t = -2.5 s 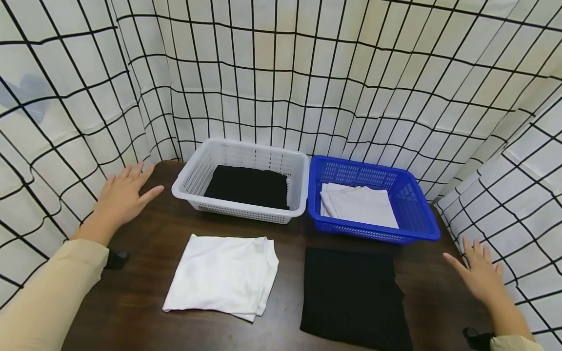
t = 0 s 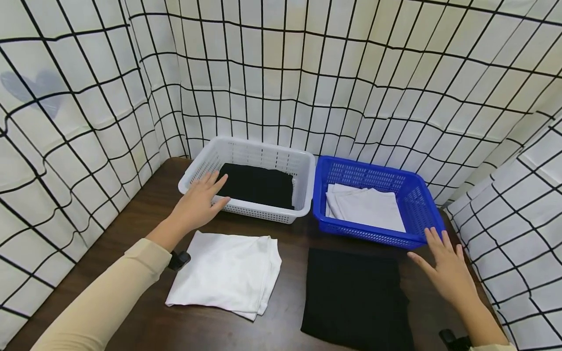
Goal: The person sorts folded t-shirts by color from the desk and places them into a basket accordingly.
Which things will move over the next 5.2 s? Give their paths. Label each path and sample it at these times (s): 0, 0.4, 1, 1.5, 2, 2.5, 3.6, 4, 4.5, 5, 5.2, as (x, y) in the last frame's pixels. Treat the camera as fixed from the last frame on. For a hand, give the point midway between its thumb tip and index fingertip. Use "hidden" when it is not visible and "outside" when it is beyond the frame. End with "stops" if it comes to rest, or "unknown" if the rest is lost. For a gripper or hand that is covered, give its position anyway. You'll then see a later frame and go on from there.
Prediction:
left hand: (218, 187) (228, 189) (245, 194) unknown

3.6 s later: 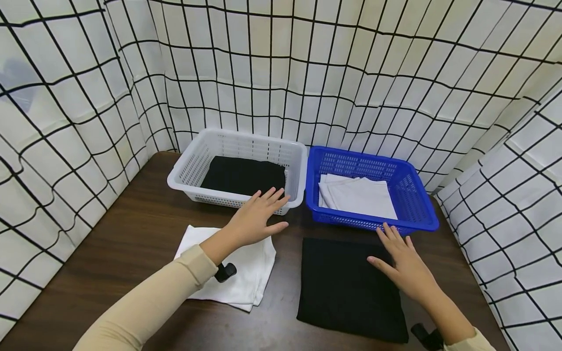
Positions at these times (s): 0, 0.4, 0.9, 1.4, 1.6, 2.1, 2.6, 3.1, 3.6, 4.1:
left hand: (278, 209) (282, 214) (284, 221) (289, 227) (288, 230) (287, 236) (287, 243) (286, 251) (288, 255) (290, 255)

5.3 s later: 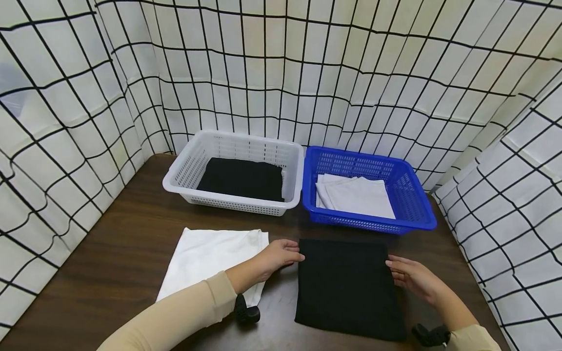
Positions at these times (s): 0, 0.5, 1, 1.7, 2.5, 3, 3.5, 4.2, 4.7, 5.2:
left hand: (291, 251) (292, 249) (296, 251) (299, 255) (299, 258) (299, 258) (297, 257) (276, 253) (265, 243) (256, 232)
right hand: (376, 257) (373, 258) (374, 264) (372, 265) (368, 263) (369, 264) (372, 263) (360, 259) (350, 248) (340, 232)

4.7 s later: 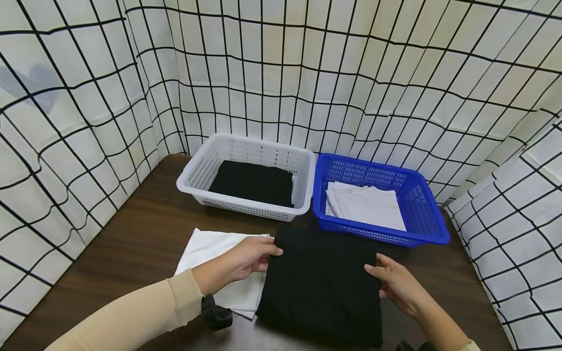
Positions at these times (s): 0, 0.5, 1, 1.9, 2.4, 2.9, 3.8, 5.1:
left hand: (273, 248) (265, 236) (257, 220) (247, 208) (239, 198) (236, 190) (231, 173) (225, 147)
right hand: (359, 258) (350, 242) (335, 227) (324, 213) (315, 204) (310, 196) (302, 180) (293, 157)

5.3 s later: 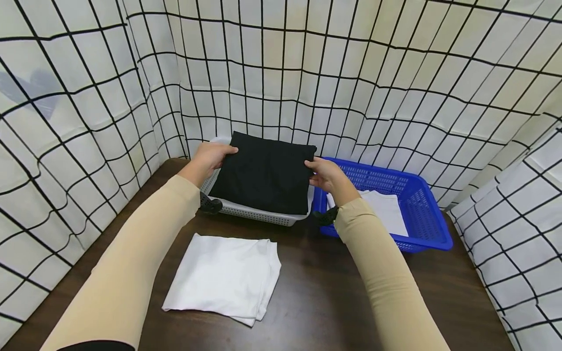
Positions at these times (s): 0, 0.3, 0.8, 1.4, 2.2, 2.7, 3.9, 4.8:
left hand: (225, 149) (225, 144) (222, 151) (222, 159) (219, 173) (213, 179) (204, 192) (177, 232)
right hand: (294, 159) (295, 152) (289, 159) (286, 169) (280, 178) (280, 180) (287, 218) (269, 276)

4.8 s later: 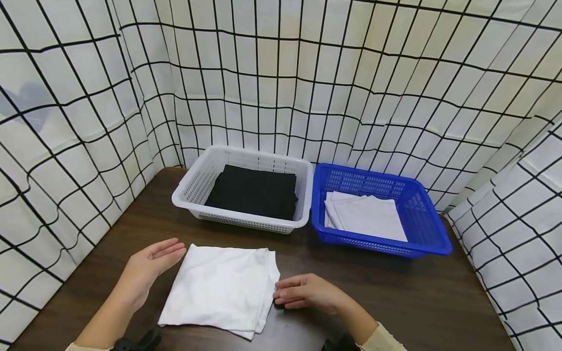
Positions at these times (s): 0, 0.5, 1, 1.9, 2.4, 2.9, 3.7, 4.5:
left hand: (173, 243) (159, 269) (162, 273) (165, 272) (172, 274) (173, 275) (176, 276) (187, 272)
right hand: (268, 287) (274, 290) (271, 289) (267, 279) (254, 281) (248, 282) (248, 283) (260, 282)

